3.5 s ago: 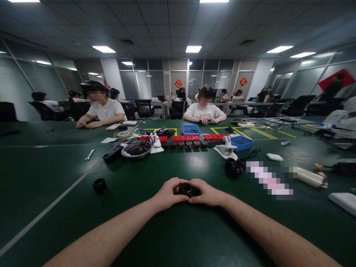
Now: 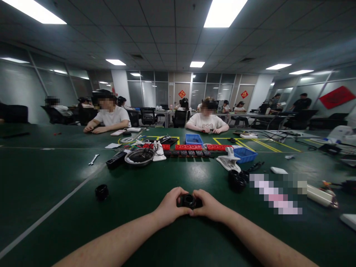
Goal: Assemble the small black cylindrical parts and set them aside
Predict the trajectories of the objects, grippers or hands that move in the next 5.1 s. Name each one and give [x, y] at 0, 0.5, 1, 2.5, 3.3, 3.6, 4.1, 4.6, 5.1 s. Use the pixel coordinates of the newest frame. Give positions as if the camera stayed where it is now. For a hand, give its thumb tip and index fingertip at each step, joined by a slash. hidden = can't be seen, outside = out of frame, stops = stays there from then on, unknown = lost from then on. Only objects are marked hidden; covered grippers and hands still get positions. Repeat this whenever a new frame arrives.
right hand: [191, 215]/[194, 204] [191, 220]/[188, 200] [189, 214]/[194, 204] [186, 211]/[192, 198] [187, 213]/[194, 202] [192, 220]/[189, 198] [189, 213]/[196, 205] [189, 217]/[186, 194] [191, 216]/[193, 204]

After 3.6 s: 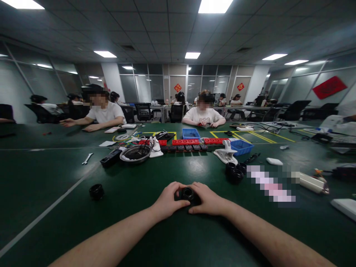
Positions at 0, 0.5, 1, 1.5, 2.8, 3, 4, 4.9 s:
right hand: [191, 214]/[187, 193] [187, 207]/[194, 200] [187, 211]/[184, 189] [189, 210]/[191, 198] [184, 207]/[191, 196] [189, 213]/[185, 196] [193, 207]/[189, 199] [192, 209]/[189, 198]

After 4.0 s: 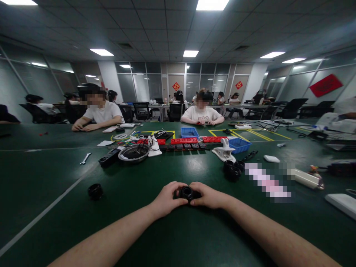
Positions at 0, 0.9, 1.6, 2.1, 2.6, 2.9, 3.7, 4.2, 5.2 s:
black threaded cylindrical connector body: [186, 192] [185, 192] [185, 190] [185, 191] [185, 190] [185, 190] [180, 190] [178, 191] [258, 196]
black ring nut: [188, 194] [188, 194] [187, 192] [188, 193] [187, 192] [188, 190] [197, 184] [195, 188] [197, 187]
left hand: [187, 201]/[188, 188] [187, 201]/[187, 188] [186, 199]/[186, 186] [187, 201]/[187, 188] [187, 199]/[184, 188] [189, 202]/[186, 190] [185, 198]/[182, 187] [183, 201]/[179, 188] [186, 208]/[187, 199]
right hand: [191, 204]/[188, 196] [190, 207]/[187, 196] [184, 204]/[188, 189] [189, 207]/[191, 195] [183, 205]/[188, 187] [183, 197]/[184, 187] [196, 188]/[196, 178] [193, 189]/[195, 190] [252, 199]/[259, 199]

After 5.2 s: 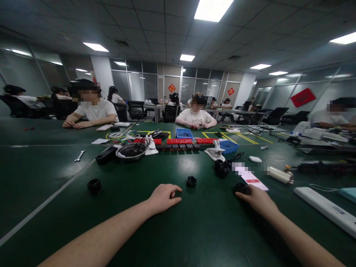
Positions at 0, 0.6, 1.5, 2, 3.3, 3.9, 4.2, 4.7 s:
black threaded cylindrical connector body: [243, 189] [233, 173] [226, 169] stops
black ring nut: [191, 182] [191, 182] [233, 205] [245, 162] [231, 172] stops
black cylindrical connector with nut: [95, 186] [95, 186] [95, 186] [95, 186] [95, 186] [94, 184] [115, 179] [177, 181]
left hand: [181, 199]/[183, 192] [181, 199]/[182, 191] [182, 198]/[176, 199] [182, 197]/[176, 199] [182, 197]/[172, 202] [98, 183]/[84, 175] [124, 181]/[119, 178] [184, 189]/[180, 178]
right hand: [237, 192]/[243, 192] [230, 177]/[238, 177] [231, 210]/[225, 201] [240, 160]/[242, 158] [198, 192]/[207, 202] [197, 190]/[200, 195] [197, 190]/[199, 195] [200, 185]/[207, 193]

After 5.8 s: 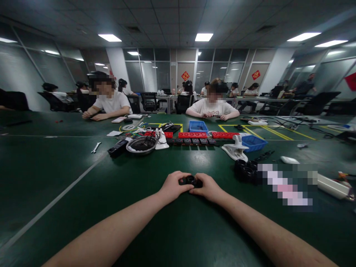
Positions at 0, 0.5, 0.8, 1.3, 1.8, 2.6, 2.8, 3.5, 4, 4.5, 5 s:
black cylindrical connector with nut: [190, 181] [193, 184] [193, 185] [192, 183] [192, 184] [194, 184] [195, 185] [193, 183] [195, 187] stops
left hand: [193, 187]/[192, 176] [194, 191]/[195, 176] [195, 193]/[197, 183] [194, 190]/[193, 181] [193, 191]/[196, 180] [195, 191]/[196, 181] [196, 191]/[199, 182] [194, 189]/[193, 180] [196, 194]/[198, 183] [196, 192]/[195, 184] [198, 196]/[197, 186]
right hand: [190, 191]/[195, 185] [196, 196]/[192, 186] [198, 196]/[197, 190] [191, 193]/[197, 186] [198, 193]/[195, 190] [194, 197]/[195, 184] [198, 196]/[195, 189] [191, 193]/[196, 184] [198, 199]/[199, 192] [192, 197]/[196, 188] [196, 199]/[198, 192]

